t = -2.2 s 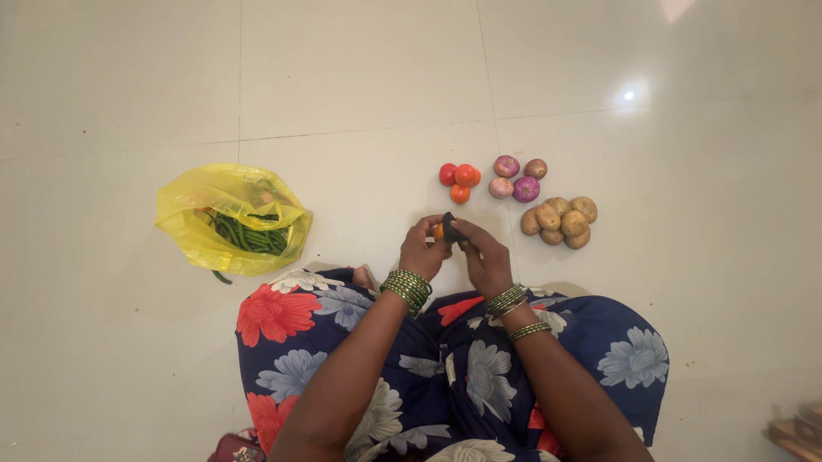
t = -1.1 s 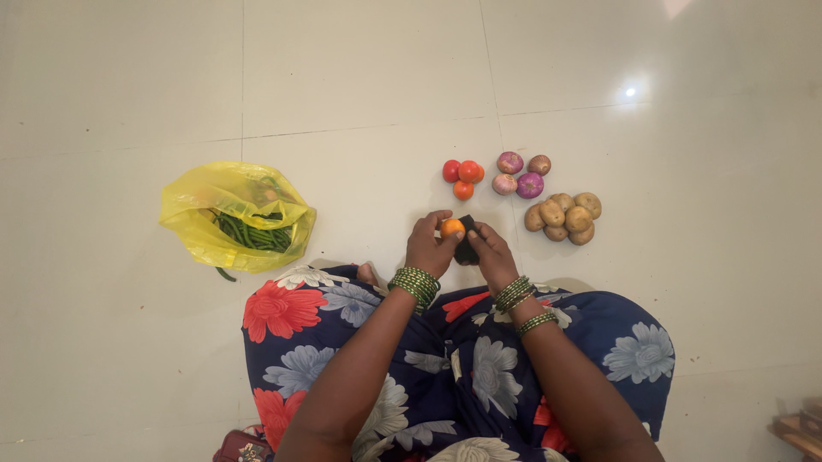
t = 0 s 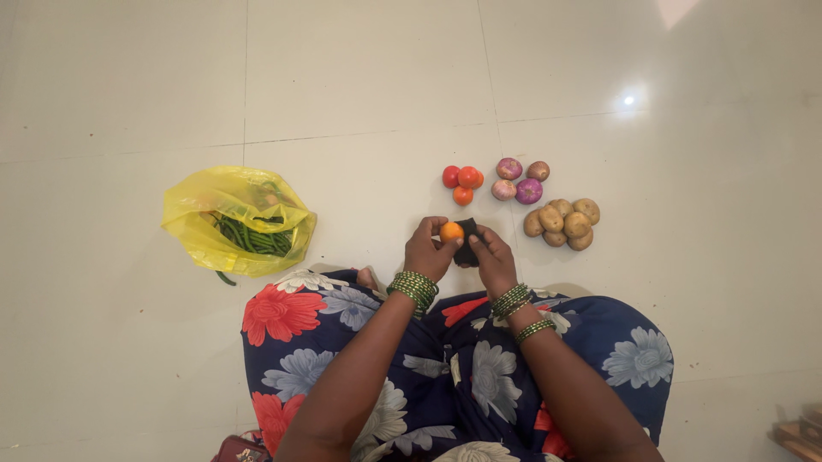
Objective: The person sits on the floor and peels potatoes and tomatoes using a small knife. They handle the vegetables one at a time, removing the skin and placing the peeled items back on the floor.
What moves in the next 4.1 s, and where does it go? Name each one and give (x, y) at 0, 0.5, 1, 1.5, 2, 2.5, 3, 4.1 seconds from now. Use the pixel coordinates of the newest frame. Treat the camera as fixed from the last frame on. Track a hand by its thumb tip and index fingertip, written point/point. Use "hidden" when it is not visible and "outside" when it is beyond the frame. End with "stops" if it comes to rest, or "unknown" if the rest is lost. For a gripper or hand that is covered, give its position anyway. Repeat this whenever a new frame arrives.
dark green scrub pad: (466, 243) (451, 233) (465, 240) (453, 235) (454, 235) (459, 237) (458, 237) (453, 231)

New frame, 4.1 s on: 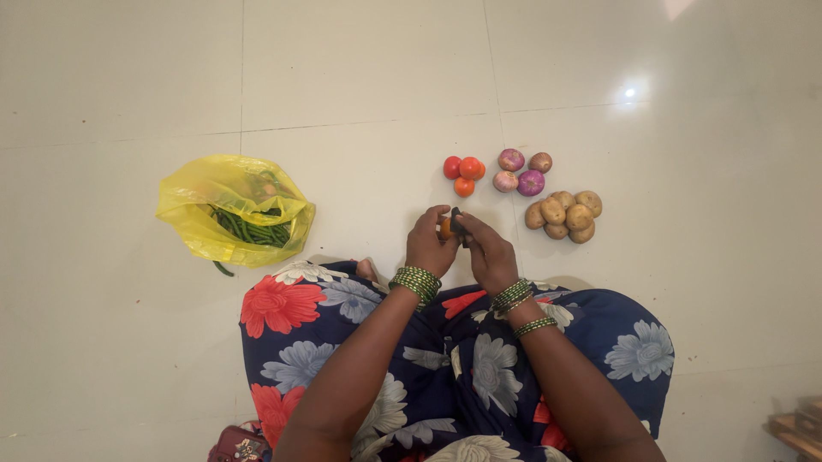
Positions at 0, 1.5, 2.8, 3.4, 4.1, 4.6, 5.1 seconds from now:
dark green scrub pad: (457, 225) (463, 227) (470, 238) (458, 231) (455, 235) (468, 240) (457, 231)

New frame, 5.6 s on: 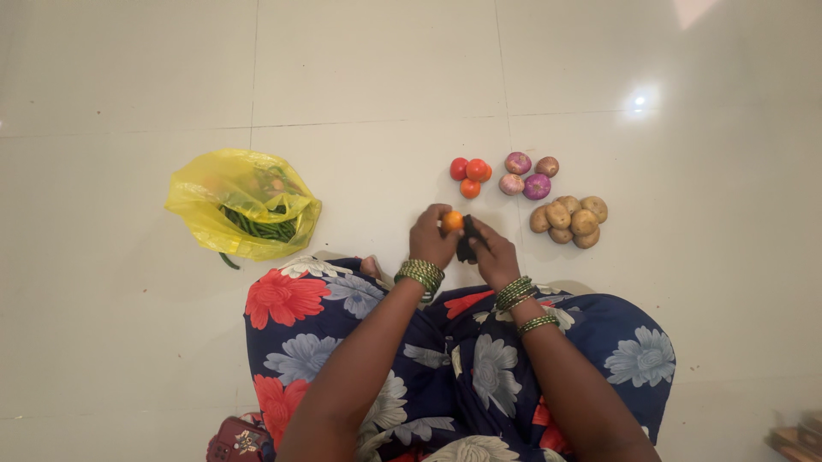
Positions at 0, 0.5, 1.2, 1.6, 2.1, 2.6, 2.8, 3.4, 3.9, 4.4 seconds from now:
small orange tomato: (452, 221) (446, 195) stops
dark green scrub pad: (467, 239) (447, 265) (447, 265) (450, 265) stops
yellow plastic bag of vegetables: (244, 204) (244, 204) (244, 204) (244, 204) (239, 205) (256, 187) (257, 189) (263, 193) (235, 191) (239, 181)
left hand: (460, 230)/(447, 209) (450, 199)/(437, 194) (449, 192)/(434, 190) (428, 200)/(414, 189) (289, 218)/(284, 188) (303, 164)/(299, 137) (297, 187)/(306, 173) (287, 227)/(291, 218) (264, 225)/(244, 221) (259, 220)/(246, 205)
right hand: (471, 241)/(467, 218) (454, 270)/(442, 259) (456, 272)/(443, 258) (458, 272)/(443, 258) (457, 273)/(442, 261) (461, 274)/(446, 262) stops

